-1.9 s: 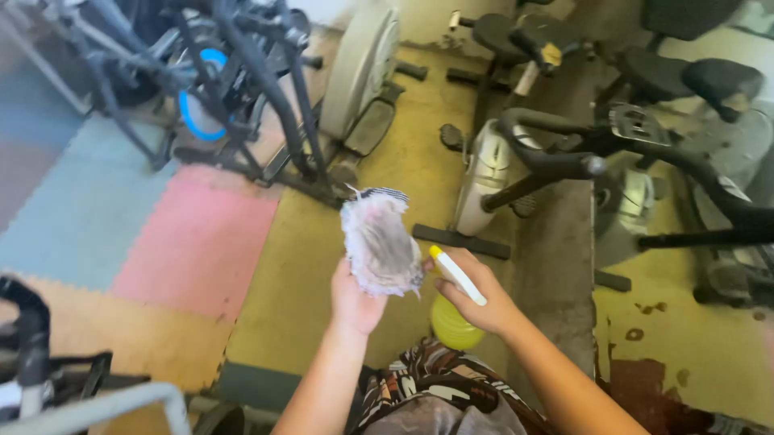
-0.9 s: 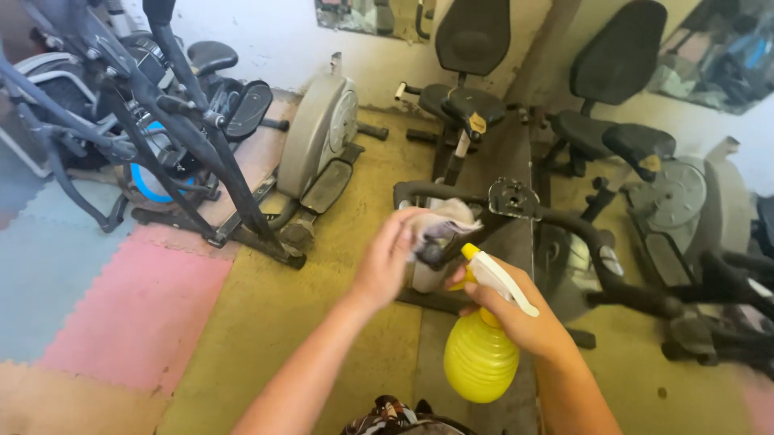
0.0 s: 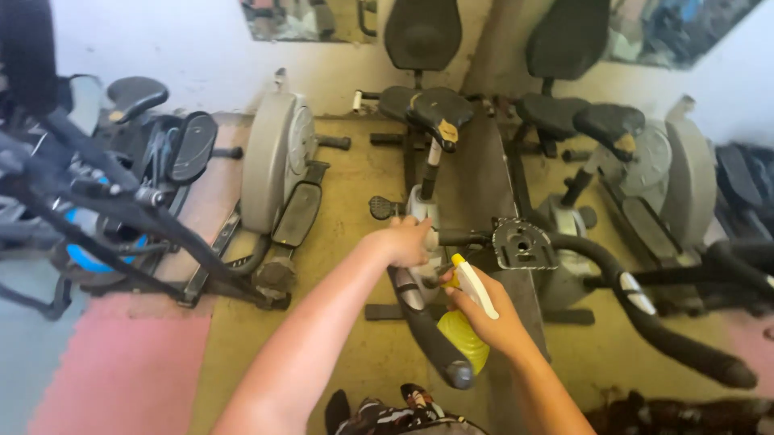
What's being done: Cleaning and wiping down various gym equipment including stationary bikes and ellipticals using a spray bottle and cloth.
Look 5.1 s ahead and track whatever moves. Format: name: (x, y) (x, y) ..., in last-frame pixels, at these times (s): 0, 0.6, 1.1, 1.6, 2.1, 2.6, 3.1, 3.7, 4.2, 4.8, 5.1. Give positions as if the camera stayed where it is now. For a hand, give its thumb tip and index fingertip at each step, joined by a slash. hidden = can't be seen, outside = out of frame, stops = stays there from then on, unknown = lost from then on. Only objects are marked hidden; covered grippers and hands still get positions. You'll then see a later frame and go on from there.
yellow spray bottle: (466, 326) (453, 329) (503, 317) (506, 323) (489, 320) (494, 313) (513, 313) (515, 347) (455, 419) (468, 394) (483, 372)
pale cleaning cloth: (427, 242) (452, 242) (467, 239) (467, 255) (492, 253) (459, 249) (440, 242) (429, 285) (421, 335) (447, 326) (468, 292)
left hand: (427, 261)/(432, 216) (455, 227)/(448, 221) (453, 235)/(464, 202) (469, 262)/(457, 254) (483, 248)/(485, 236) (476, 242)/(452, 233) (443, 238)/(426, 234) (428, 282)/(437, 286) (425, 348)/(404, 305) (476, 428)/(438, 350) (496, 385)/(458, 334)
right hand: (451, 294)/(447, 281) (457, 295)/(456, 282) (495, 289)/(494, 275) (498, 293)/(495, 278) (487, 292)/(489, 279) (490, 283)/(488, 268) (502, 286)/(498, 271) (500, 321)/(494, 305) (443, 397)/(439, 371) (459, 377)/(459, 350) (477, 387)/(475, 340)

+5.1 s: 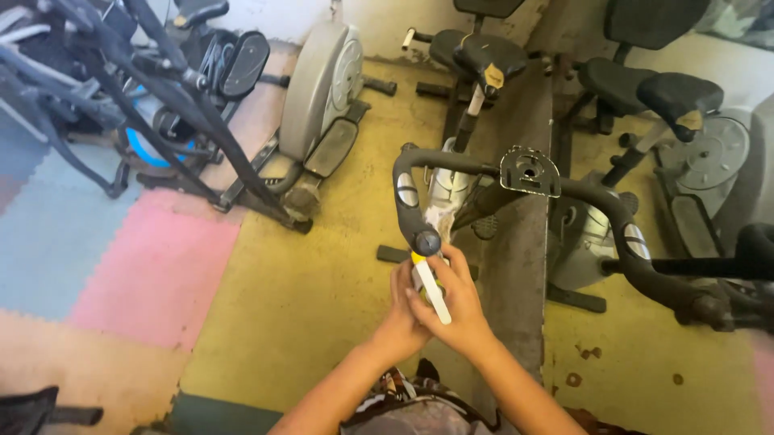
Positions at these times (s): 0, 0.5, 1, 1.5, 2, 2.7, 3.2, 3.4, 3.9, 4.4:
yellow spray bottle: (427, 294) (402, 307) (343, 280) (335, 268) (354, 268) (361, 266) (347, 256) (335, 265) (318, 266) (308, 226)
pale cleaning cloth: (438, 227) (400, 259) (481, 228) (354, 239) (359, 203) (350, 202) (340, 196) (327, 209) (372, 270) (319, 206)
left hand: (443, 316)/(417, 261) (425, 300)/(382, 266) (355, 279)/(351, 264) (355, 259)/(351, 215) (371, 275)/(380, 229) (381, 277)/(388, 240) (370, 266)/(374, 231) (358, 268)/(365, 234) (325, 280)/(340, 249) (318, 243)/(311, 197)
right hand: (411, 297)/(420, 258) (405, 348)/(386, 266) (517, 231)/(525, 216) (393, 236)/(379, 219) (396, 222)/(382, 191) (378, 196)/(366, 180) (376, 190)/(368, 185) (386, 212)/(367, 199) (423, 259)/(407, 243) (360, 215)/(346, 207)

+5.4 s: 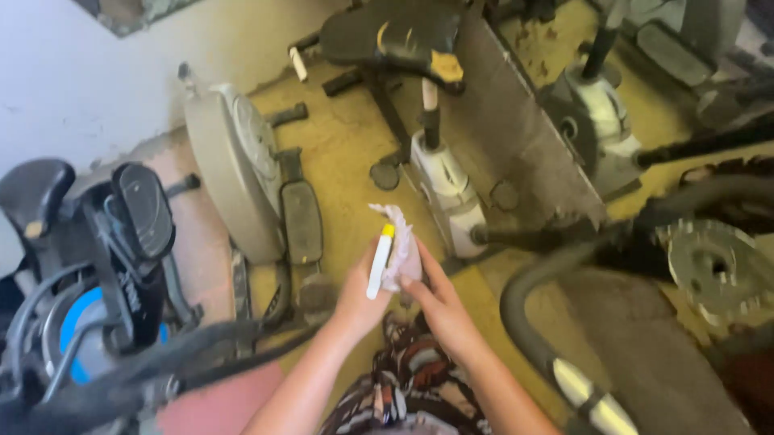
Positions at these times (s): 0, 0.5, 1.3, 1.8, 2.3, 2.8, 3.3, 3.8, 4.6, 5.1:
yellow spray bottle: (379, 266) (410, 98) outside outside outside (223, 20) stops
pale cleaning cloth: (403, 251) (430, 134) (390, 19) (412, 12) (392, 18) stops
left hand: (396, 279)/(392, 238) (418, 184)/(417, 148) (394, 44)/(387, 12) (413, 43)/outside (409, 54)/outside (383, 94)/(332, 57) (327, 172)/(282, 149) (303, 219)/(269, 202) (190, 351)/(159, 336) outside
right hand: (408, 280)/(413, 239) (423, 189)/(439, 163) (411, 73)/(425, 60) (413, 83)/(429, 54) (409, 92)/(427, 58) (381, 117)/(394, 79) (333, 179)/(333, 141) (308, 218)/(317, 178) (196, 353)/(172, 292) outside

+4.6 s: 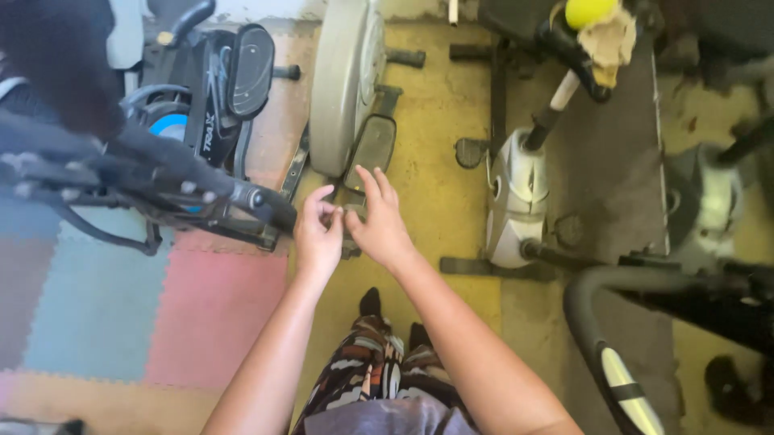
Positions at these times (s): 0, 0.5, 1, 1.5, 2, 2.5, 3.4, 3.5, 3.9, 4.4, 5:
elliptical with gray flywheel housing: (335, 133) (335, 133) (157, 207) (154, 181) (151, 181) (145, 157) (164, 134) (165, 145) (171, 145) (184, 164) (169, 158)
left hand: (339, 212)/(328, 189) (137, 255)/(116, 240) outside outside outside outside outside outside outside outside outside/(2, 75)
right hand: (351, 215)/(362, 165) (175, 232)/(177, 162) (85, 96)/(105, 112) (105, 54)/(131, 77) (110, 33)/(137, 84) (32, 10)/outside outside outside outside outside outside

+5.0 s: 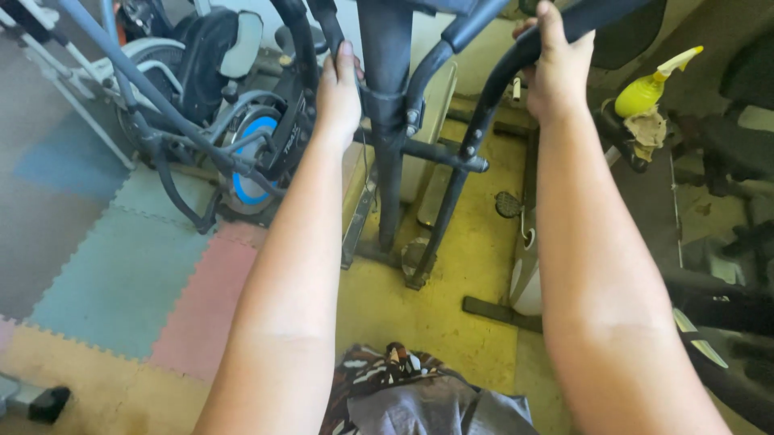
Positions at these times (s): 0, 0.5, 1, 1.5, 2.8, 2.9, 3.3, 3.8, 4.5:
elliptical with gray flywheel housing: (399, 147) (400, 151) (413, 152) (425, 152) (418, 152) stops
left hand: (344, 46)/(358, 64) (353, 60)/(364, 78) (356, 65)/(355, 75) (351, 67)/(352, 68) (365, 89)/(346, 78) (388, 122)/(348, 108) (386, 221)/(340, 190) (325, 260)/(265, 235) (179, 235)/(91, 225)
right hand: (544, 7)/(559, 10) (541, 30)/(564, 26) (543, 30)/(569, 24) (546, 32)/(568, 30) (492, 131)/(514, 108) (475, 167)/(499, 138) (417, 242)/(437, 200) (330, 285)/(339, 230) (191, 235)/(176, 187)

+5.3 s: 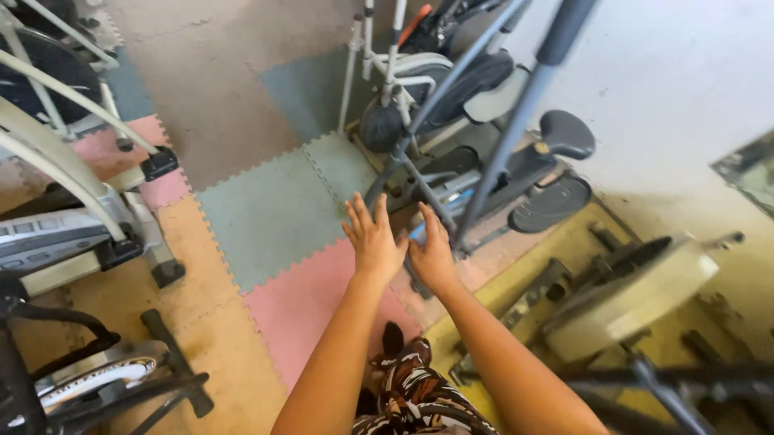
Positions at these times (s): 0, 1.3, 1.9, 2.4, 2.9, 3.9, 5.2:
left hand: (405, 238)/(380, 194) (310, 10)/(306, 8) outside outside outside outside outside
right hand: (414, 242)/(424, 204) (336, 24)/(346, 8) outside outside outside outside outside

